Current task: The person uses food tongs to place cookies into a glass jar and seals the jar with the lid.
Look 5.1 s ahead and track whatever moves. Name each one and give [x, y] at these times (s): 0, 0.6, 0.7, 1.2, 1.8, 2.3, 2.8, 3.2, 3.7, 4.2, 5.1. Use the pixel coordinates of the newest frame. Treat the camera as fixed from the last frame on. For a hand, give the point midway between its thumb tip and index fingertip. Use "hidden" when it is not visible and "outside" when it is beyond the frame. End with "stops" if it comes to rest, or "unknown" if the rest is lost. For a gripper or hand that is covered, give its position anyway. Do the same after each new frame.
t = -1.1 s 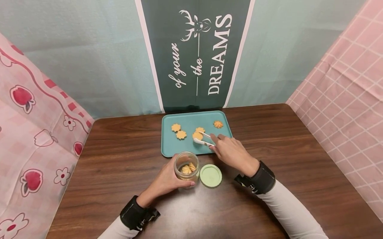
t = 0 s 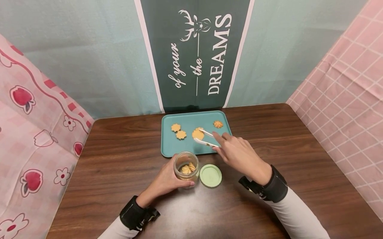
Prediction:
white food tongs: [209, 140] [210, 141] [210, 141] [210, 145] [207, 158] [206, 161] [206, 163] [208, 158] [212, 149] [213, 140] [212, 135]
flower-shaped cookie: [198, 135] [198, 136] [198, 136] [196, 140] [190, 153] [190, 157] [189, 160] [186, 170] stops
right hand: [217, 142] [218, 143] [218, 143] [218, 147] [214, 160] [214, 163] [213, 166] [215, 160] [218, 151] [220, 143] [219, 138]

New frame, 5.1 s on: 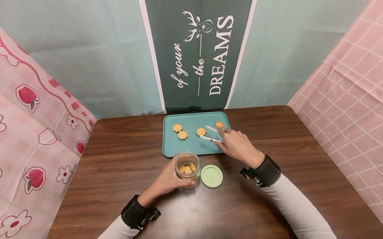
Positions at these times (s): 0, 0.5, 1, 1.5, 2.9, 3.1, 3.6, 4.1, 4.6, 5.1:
white food tongs: [214, 135] [214, 133] [211, 133] [207, 134] [208, 136] [208, 135] [207, 136] [207, 137] [206, 139] [206, 141]
right hand: [221, 138] [220, 137] [218, 139] [215, 137] [215, 138] [216, 139] [215, 139] [216, 140] [214, 141] [214, 142]

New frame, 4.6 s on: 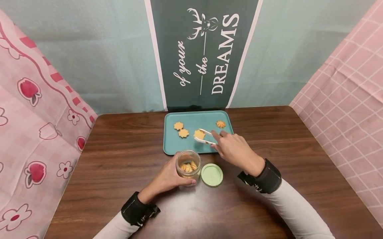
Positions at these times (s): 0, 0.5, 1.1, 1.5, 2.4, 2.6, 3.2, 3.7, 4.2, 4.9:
white food tongs: [208, 138] [207, 140] [207, 145] [207, 147] [206, 159] [206, 159] [207, 153] [206, 146] [205, 143] [205, 138]
flower-shaped cookie: [199, 135] [198, 136] [195, 140] [194, 143] [191, 155] [191, 156] [186, 164] stops
right hand: [216, 140] [215, 142] [214, 146] [214, 149] [213, 161] [213, 161] [213, 156] [214, 148] [214, 145] [212, 139]

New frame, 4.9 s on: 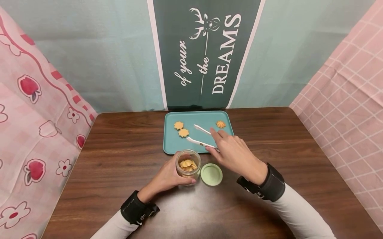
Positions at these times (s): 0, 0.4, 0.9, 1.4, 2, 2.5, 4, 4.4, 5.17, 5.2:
white food tongs: [205, 138] [203, 138] [201, 139] [200, 139] [197, 140] [194, 140] [190, 137] stops
right hand: [213, 139] [211, 139] [208, 140] [207, 141] [204, 144] [203, 145] [199, 142] stops

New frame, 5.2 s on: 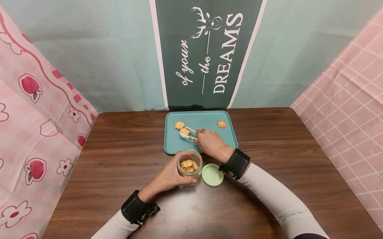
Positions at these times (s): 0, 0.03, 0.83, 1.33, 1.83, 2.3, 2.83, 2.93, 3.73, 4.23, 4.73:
white food tongs: [191, 135] [192, 135] [195, 134] [198, 134] [200, 135] [200, 135] [200, 137] [200, 137] [204, 141] [206, 144] [206, 151]
flower-shaped cookie: [185, 131] [185, 131] [187, 130] [189, 130] [191, 130] [190, 132] [190, 133] [191, 133] [192, 137] [194, 139] [192, 145]
right hand: [200, 141] [200, 141] [204, 139] [206, 139] [208, 140] [209, 140] [209, 140] [210, 140] [213, 144] [215, 147] [215, 154]

